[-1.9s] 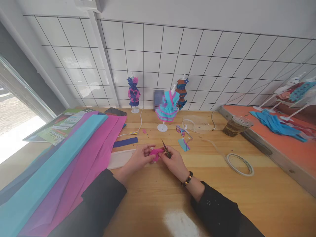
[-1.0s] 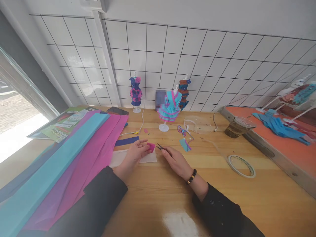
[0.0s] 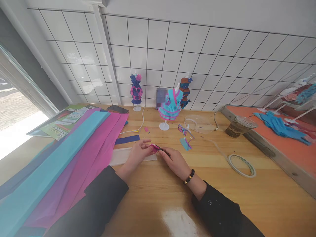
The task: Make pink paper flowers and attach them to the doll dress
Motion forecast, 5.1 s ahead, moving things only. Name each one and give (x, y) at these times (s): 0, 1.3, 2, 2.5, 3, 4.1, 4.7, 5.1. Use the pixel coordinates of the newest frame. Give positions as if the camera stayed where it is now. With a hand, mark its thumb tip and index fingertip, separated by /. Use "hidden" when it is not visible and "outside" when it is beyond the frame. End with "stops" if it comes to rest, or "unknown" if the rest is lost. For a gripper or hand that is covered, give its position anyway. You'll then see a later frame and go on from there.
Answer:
black thread snips: (161, 149) (160, 150) (160, 149) (161, 150) (174, 146) (172, 145) (178, 143) (171, 145)
left hand: (155, 146)/(151, 141) (156, 147)/(152, 142) (158, 148)/(153, 142) (158, 149)/(153, 142) (156, 148)/(153, 141) (154, 146)/(155, 137) (156, 147)/(152, 137) (161, 153)/(159, 143)
right hand: (161, 151)/(157, 151) (161, 151)/(157, 152) (161, 151)/(156, 150) (161, 150)/(157, 153) (176, 138)/(168, 143) (163, 151)/(163, 142) (171, 142)/(170, 142) (162, 150)/(163, 143)

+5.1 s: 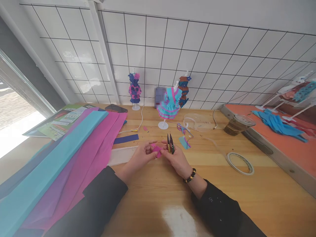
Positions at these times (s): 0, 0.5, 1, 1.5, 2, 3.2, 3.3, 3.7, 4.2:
small pink paper piece: (157, 150) (157, 151) (157, 154) (158, 153) (157, 155) (157, 154) (157, 154) (152, 145) (152, 144)
black thread snips: (170, 144) (171, 143) (169, 145) (171, 144) (169, 146) (168, 147) (168, 146) (163, 147) (161, 149)
left hand: (160, 152)/(158, 142) (161, 154)/(161, 156) (161, 154)/(160, 156) (161, 153)/(159, 154) (162, 155)/(160, 156) (161, 155)/(160, 156) (161, 154)/(160, 155) (154, 145)/(156, 144) (153, 145)/(155, 144)
right hand: (161, 149)/(162, 142) (162, 148)/(163, 142) (161, 150)/(161, 143) (163, 148)/(163, 143) (161, 151)/(161, 144) (161, 151)/(160, 145) (162, 150)/(161, 145) (162, 149)/(157, 146) (163, 148)/(160, 155)

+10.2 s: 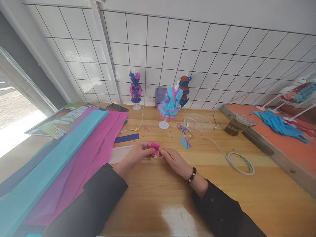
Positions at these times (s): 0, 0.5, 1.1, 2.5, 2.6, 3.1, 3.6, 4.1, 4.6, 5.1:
left hand: (156, 150)/(159, 150) (156, 149)/(154, 143) (156, 149)/(154, 139) stops

